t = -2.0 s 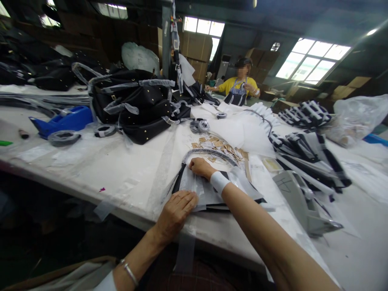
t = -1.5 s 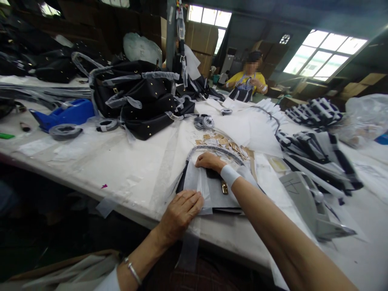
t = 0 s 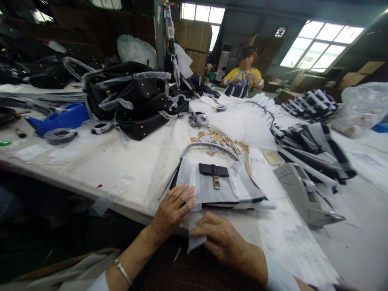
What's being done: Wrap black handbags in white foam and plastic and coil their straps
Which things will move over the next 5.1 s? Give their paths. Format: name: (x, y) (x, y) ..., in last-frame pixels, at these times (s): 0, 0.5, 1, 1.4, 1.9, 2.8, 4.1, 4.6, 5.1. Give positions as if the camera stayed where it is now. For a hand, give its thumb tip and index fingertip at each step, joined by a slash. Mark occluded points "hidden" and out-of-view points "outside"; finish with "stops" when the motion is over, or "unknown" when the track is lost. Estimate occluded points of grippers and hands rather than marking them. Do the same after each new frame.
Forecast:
translucent plastic strip: (195, 234) (196, 199) (204, 217) (205, 236) (195, 196) (193, 189) (191, 180) stops
piece of clear tape: hidden hidden hidden hidden hidden hidden (321, 200) (336, 227) (247, 196)
left hand: (188, 205)/(197, 199) (183, 209)/(196, 198) (195, 199)/(193, 203) (196, 201)/(194, 205) (195, 205)/(194, 204) (201, 200)/(202, 194) (189, 200)/(201, 188) (200, 201)/(198, 187) (194, 198)/(199, 190)
right hand: (203, 235)/(191, 235) (202, 195)/(198, 198) (209, 217)/(200, 218) (210, 236)/(203, 241) (193, 188)/(195, 190) (195, 184)/(198, 186) (324, 198)/(319, 203) (350, 223)/(353, 232) unknown

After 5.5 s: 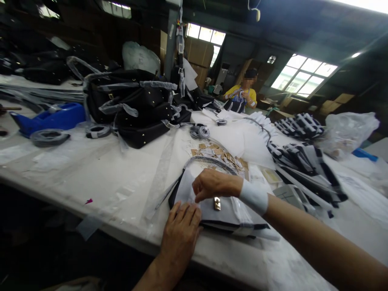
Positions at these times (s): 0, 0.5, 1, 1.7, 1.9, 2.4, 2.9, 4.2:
black handbag with gold clasp, wrapped in white sheet: (217, 202) (217, 202) (217, 202) (219, 203) (219, 206) (224, 204) (222, 206) (220, 215)
piece of clear tape: (194, 194) (195, 182) (200, 189) stops
left hand: (199, 222)/(202, 211) (199, 221)/(202, 210) (200, 222)/(203, 211) (198, 206)/(198, 208) (198, 206)/(198, 207) (214, 219)/(221, 212) (236, 245)/(243, 231) (181, 196)/(182, 187)
right hand: (198, 200)/(199, 198) (196, 188)/(195, 177) (203, 171)/(202, 167) (251, 215)/(245, 197) (247, 228)/(239, 215) (267, 237)/(256, 225) (255, 218)/(247, 211) (230, 209)/(227, 188)

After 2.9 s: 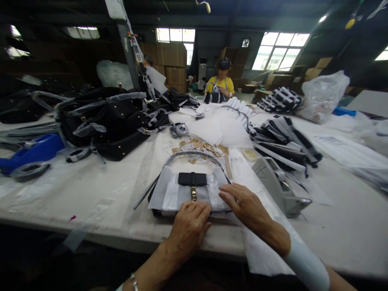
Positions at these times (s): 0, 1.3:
black handbag with gold clasp, wrapped in white sheet: (193, 192) (192, 201)
left hand: (209, 223)/(214, 209) (157, 194)/(160, 186)
right hand: (219, 195)/(216, 191) (199, 193)/(198, 176)

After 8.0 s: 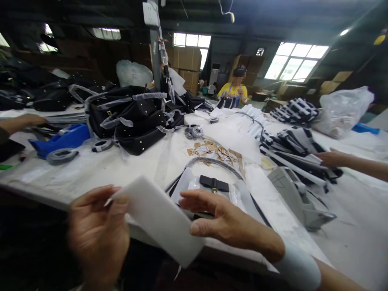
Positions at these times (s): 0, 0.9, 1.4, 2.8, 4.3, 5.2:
folded white foam strip: (159, 220) (227, 204) (223, 200) (218, 199) (219, 199) (214, 198)
left hand: (125, 200)/(106, 193) (193, 186)/(193, 178) (196, 190)/(192, 175) (194, 193)/(191, 177) (220, 194)/(221, 182) (220, 189)/(212, 193)
right hand: (190, 231)/(181, 200) (219, 197)/(210, 189) (218, 201)/(209, 192) (207, 191)/(207, 186) (223, 185)/(219, 177) unknown

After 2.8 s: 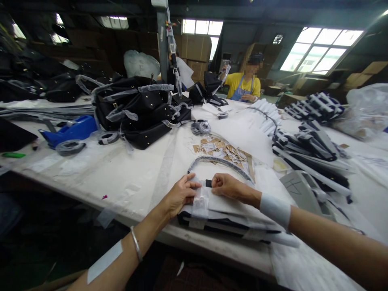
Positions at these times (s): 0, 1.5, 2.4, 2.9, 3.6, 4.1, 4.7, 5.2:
folded white foam strip: (223, 202) (223, 201) (219, 200) (217, 205) (213, 206) (217, 206) (224, 210) (222, 210)
left hand: (198, 194)/(195, 176) (227, 198)/(228, 185) (226, 191)/(217, 195) (229, 200)/(228, 194) (237, 244)/(243, 218) (234, 229)/(244, 223) (229, 224)/(238, 222) (234, 230)/(243, 221)
right hand: (212, 193)/(212, 187) (230, 188)/(226, 178) unknown

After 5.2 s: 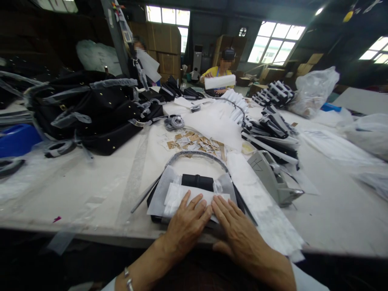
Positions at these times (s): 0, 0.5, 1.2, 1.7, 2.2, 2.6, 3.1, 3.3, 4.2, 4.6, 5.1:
black handbag with gold clasp, wrapped in white sheet: (196, 200) (194, 200) (197, 204) (199, 201) (194, 196) (183, 193) stops
folded white foam strip: (197, 200) (195, 203) (201, 209) stops
brown hang tag with string: hidden hidden hidden (189, 148) (186, 145) (165, 135) (164, 144) (166, 148) (161, 157) (158, 154) (172, 165)
left hand: (206, 217)/(214, 206) (174, 225)/(183, 197) (171, 193)/(173, 177) (170, 171)/(174, 168) (173, 169)/(174, 163) (164, 153)/(160, 141) (163, 153)/(168, 158) (160, 153)/(164, 156) (158, 150)/(160, 155) (154, 148)/(161, 154) (166, 155)/(164, 163)
right hand: (215, 240)/(210, 203) (217, 229)/(205, 204) (196, 161)/(198, 167) (189, 160)/(192, 156) (185, 140)/(187, 142) (159, 124)/(167, 128) (157, 141)/(162, 137) (162, 145)/(167, 140) (153, 157)/(157, 157) (159, 162)/(164, 165) (168, 139)/(172, 143)

